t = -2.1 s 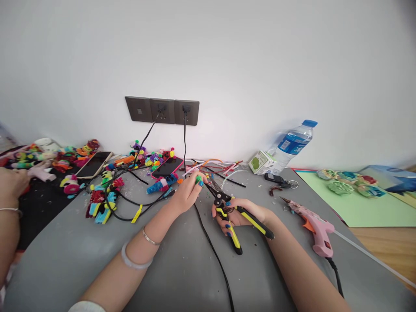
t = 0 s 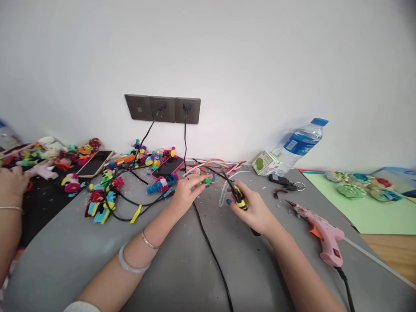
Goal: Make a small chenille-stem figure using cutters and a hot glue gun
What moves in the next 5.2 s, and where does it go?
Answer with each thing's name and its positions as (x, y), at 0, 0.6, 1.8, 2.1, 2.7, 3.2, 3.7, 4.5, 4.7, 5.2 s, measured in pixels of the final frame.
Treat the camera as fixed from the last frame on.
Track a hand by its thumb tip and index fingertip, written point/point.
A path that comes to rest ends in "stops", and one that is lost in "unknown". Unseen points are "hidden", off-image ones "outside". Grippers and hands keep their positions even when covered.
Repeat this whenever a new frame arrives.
yellow and black wire cutters: (239, 197) (232, 193) (230, 194) (229, 194) (239, 186) (231, 192) (231, 193) (232, 195) (232, 194) (238, 186)
left hand: (206, 184)/(212, 178) (202, 182)/(206, 176) (203, 183)/(206, 179) (203, 184)/(208, 179) (201, 182)/(207, 177) (204, 185)/(210, 177) (208, 186)/(215, 183) (210, 188)/(216, 188) (210, 189)/(216, 187) (208, 185)/(214, 183)
right hand: (230, 202)/(230, 195) (229, 201)/(229, 189) (231, 200)/(226, 190) (228, 199)/(227, 193) (235, 191)/(235, 184) (228, 198)/(227, 186) (227, 198)/(227, 188) (228, 200)/(228, 191) (229, 199)/(229, 193) (234, 191)/(236, 179)

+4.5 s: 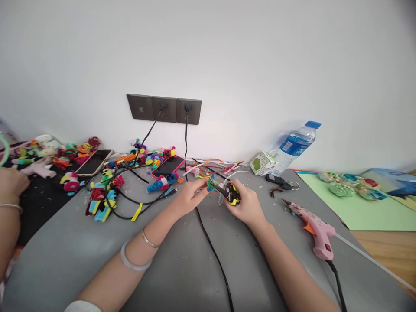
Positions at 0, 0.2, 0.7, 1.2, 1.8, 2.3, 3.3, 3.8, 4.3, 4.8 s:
yellow and black wire cutters: (231, 193) (232, 193) (237, 185) (239, 183) (236, 184) (246, 185) stops
small green chenille piece: (211, 185) (210, 185) (208, 180) (209, 184) (207, 189) (210, 192) (214, 188) (214, 189) (212, 185) (197, 173)
left hand: (210, 187)/(216, 186) (210, 187)/(215, 186) (209, 183)/(214, 181) (207, 187)/(213, 182) (206, 192)/(206, 189) (208, 193)/(209, 193) (212, 191)/(214, 188) (213, 192)/(214, 187) (211, 186)/(207, 183) (201, 177)/(197, 169)
right hand: (227, 198)/(227, 190) (228, 197)/(228, 192) (233, 189)/(235, 178) (234, 186)/(235, 173) (228, 186)/(234, 177) (216, 194)/(213, 189) (219, 191)/(219, 186) (219, 192)/(221, 192) (219, 190)/(216, 188) (244, 175)/(238, 178)

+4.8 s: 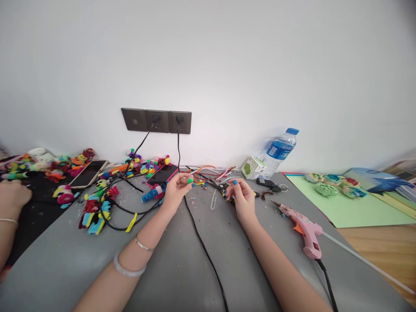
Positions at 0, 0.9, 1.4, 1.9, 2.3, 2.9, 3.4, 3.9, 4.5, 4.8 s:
small green chenille piece: (190, 180) (208, 209) (204, 196) (205, 195) (202, 190) (203, 205) stops
orange chenille stem: (205, 166) (205, 166) (217, 168) (211, 178) (217, 181) (211, 185) (207, 176) (209, 175) (208, 172) (211, 171)
left hand: (195, 184)/(190, 176) (208, 211)/(211, 210) (203, 200)/(208, 197) (204, 198)/(211, 196) (201, 193)/(205, 190) (202, 188)/(203, 187) (199, 185)/(199, 184) (198, 183)/(198, 186) (199, 185)/(199, 185) (199, 188)/(198, 186)
right hand: (234, 180)/(229, 183) (209, 183)/(202, 181) (229, 162)/(226, 169) (217, 166)/(220, 174) (233, 160)/(234, 170) (222, 163)/(221, 170) (213, 170)/(207, 168) (218, 165)/(216, 168) (205, 177)/(202, 177) (208, 175)/(205, 176)

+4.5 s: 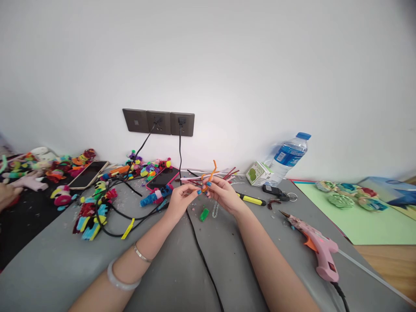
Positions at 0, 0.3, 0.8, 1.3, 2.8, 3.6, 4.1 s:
orange chenille stem: (210, 178) (213, 177) (212, 180) (214, 178) (212, 181) (209, 190) (211, 179)
left hand: (200, 191)/(201, 191) (200, 194)/(200, 192) (204, 201)/(205, 201) (201, 191)/(199, 190) (201, 189)/(200, 190) (216, 211)/(213, 211) (200, 189)/(198, 191)
right hand: (207, 183)/(204, 182) (210, 181)/(207, 181) (210, 178)/(208, 184) (215, 175)/(212, 181) (213, 178)/(211, 180) (206, 187)/(206, 190) (211, 182)/(210, 181)

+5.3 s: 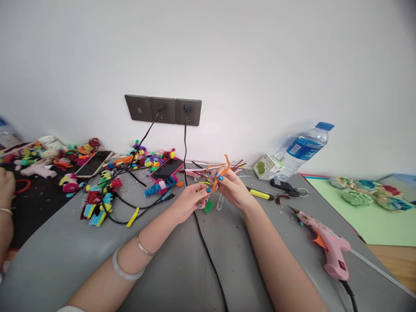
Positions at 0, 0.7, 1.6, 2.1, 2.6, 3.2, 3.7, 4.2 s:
left hand: (213, 189)/(211, 194) (212, 192)/(206, 195) (205, 182)/(203, 184) (205, 182)/(202, 185) (210, 185)/(207, 187) (209, 183)/(207, 185) (214, 190)/(211, 190) (212, 188)/(211, 188)

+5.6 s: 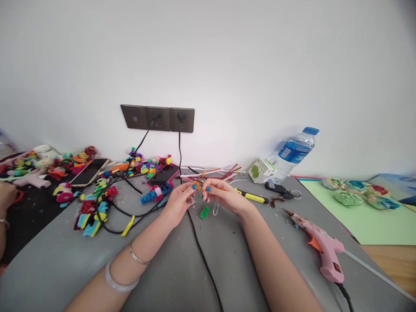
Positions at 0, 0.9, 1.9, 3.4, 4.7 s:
small green chenille piece: (204, 211) (204, 211) (204, 211) (202, 194) (206, 199)
left hand: (197, 186)/(197, 188) (204, 191)/(205, 191) (208, 201)/(207, 201) (204, 196)/(201, 190) (207, 199)/(205, 193)
right hand: (206, 188)/(203, 191) (212, 185)/(212, 187) stops

